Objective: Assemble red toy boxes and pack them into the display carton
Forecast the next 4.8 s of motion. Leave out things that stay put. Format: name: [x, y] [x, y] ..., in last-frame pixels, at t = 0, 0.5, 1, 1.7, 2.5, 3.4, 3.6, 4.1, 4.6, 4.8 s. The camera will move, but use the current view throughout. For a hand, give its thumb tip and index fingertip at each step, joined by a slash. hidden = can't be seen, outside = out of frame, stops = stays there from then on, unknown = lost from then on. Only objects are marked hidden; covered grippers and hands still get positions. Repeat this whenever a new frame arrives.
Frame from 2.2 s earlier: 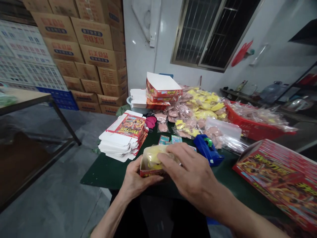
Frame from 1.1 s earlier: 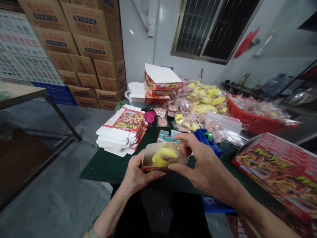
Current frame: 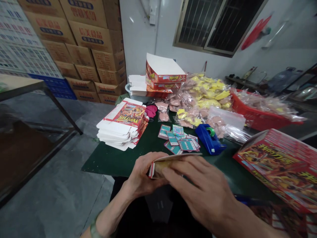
red toy box: [161, 167] [137, 159] [141, 154] [142, 152] [141, 154] [146, 154] [158, 152] [152, 156] [159, 151] [160, 154]
teal printed cards: hidden hidden [186, 142] [186, 141] [181, 129] [189, 118] [213, 121] hidden hidden hidden
left hand: [171, 177]/[170, 160] [144, 160]/[137, 158] [143, 157]/[136, 154] [144, 157]/[139, 153] [143, 158]/[136, 154] [147, 158]/[143, 154] [158, 159]/[154, 148] [160, 164]/[157, 150] [154, 155]/[149, 143] [146, 148]/[153, 143]
right hand: [177, 183]/[163, 173] [196, 158]/[189, 154] [183, 146]/[188, 146] [185, 146]/[187, 148] [179, 134]/[180, 131] [196, 117]/[199, 113] [213, 123]/[226, 108] [155, 167]/[158, 153] [171, 149]/[179, 135] [173, 151]/[173, 142]

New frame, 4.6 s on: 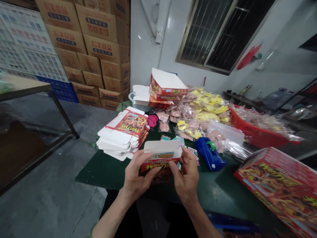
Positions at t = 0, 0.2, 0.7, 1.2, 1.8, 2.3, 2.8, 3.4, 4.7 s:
red toy box: [161, 165] [162, 169] [163, 172] [165, 171] [162, 172] [163, 163] [166, 165] [167, 167] [168, 167]
left hand: [155, 169]/[151, 156] [148, 162]/[155, 157] [154, 157]/[150, 154] [157, 167]/[155, 160] [152, 164]/[155, 166] [161, 163]/[158, 157] [164, 167]/[163, 161] [165, 167]/[162, 161] [166, 169]/[163, 159]
right hand: [172, 164]/[181, 150] [175, 166]/[175, 157] [182, 168]/[181, 161] [180, 172]/[180, 167] [178, 179]/[174, 170] [217, 157]/[216, 153] unknown

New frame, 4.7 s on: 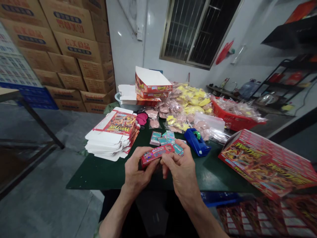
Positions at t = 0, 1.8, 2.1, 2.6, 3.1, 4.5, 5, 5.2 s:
red toy box: [158, 157] [255, 132] [311, 122] outside [310, 149] [291, 150] hidden hidden
left hand: [156, 159]/[152, 151] [246, 133]/[247, 118] [302, 122]/[295, 108] outside [314, 147]/[311, 142] [295, 136]/[292, 134] [279, 162]/[267, 138] [261, 150]/[263, 133]
right hand: [164, 154]/[174, 141] [286, 169]/[296, 157] [283, 173]/[295, 160] [284, 176]/[294, 160] [289, 177]/outside [281, 152]/[279, 146] unknown

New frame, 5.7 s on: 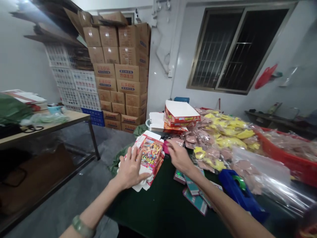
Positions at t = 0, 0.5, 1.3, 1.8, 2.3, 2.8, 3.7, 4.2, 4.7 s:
red toy box: [149, 152] [148, 157] [205, 212] [212, 222] [186, 196] [193, 207] [203, 211] [206, 219] [207, 213]
left hand: [148, 170]/[141, 150] [146, 171]/[133, 146] [198, 217]/[186, 194] [204, 232]/[199, 210] [184, 200]/[177, 186] [181, 204]/[167, 176] [185, 196]/[194, 195] [196, 202]/[203, 205] [198, 214]/[203, 199]
right hand: [170, 147]/[165, 141] [146, 134]/[149, 136] [195, 176]/[208, 187] [199, 197]/[201, 206] [205, 191]/[215, 184] [213, 212]/[210, 196] [223, 209]/[217, 199] [225, 211]/[222, 208] [224, 217]/[221, 205]

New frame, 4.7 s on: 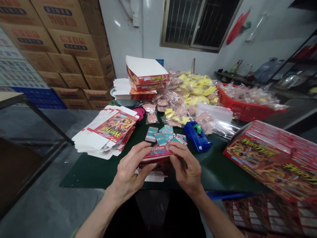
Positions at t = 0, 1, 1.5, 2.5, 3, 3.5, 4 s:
red toy box: [158, 160] [154, 158] [155, 158] [150, 163] [152, 161] [154, 163] [157, 155]
left hand: [152, 163]/[154, 150] [151, 155]/[143, 142] [150, 154]/[143, 142] [151, 157]/[144, 145] [151, 157]/[144, 146] [151, 160]/[149, 150] [149, 157]/[157, 143]
right hand: [174, 158]/[170, 150] [209, 132]/[208, 133] [211, 142]/[209, 143] [162, 165]/[165, 151] [159, 159]/[170, 148] [157, 155]/[173, 147] [155, 160]/[168, 154]

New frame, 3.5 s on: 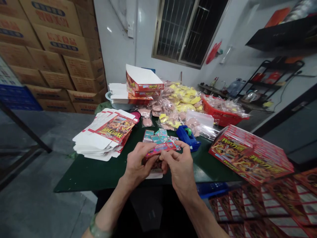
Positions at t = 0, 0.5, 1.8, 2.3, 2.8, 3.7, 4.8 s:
red toy box: [159, 157] [160, 152] hidden [147, 155] [161, 160] [169, 156] [140, 151]
bagged yellow toy: hidden [166, 118] hidden [186, 111] [177, 141] hidden hidden
left hand: [156, 155]/[156, 145] [154, 153]/[161, 140] unknown
right hand: [163, 149]/[174, 144] [158, 156]/[167, 152] unknown

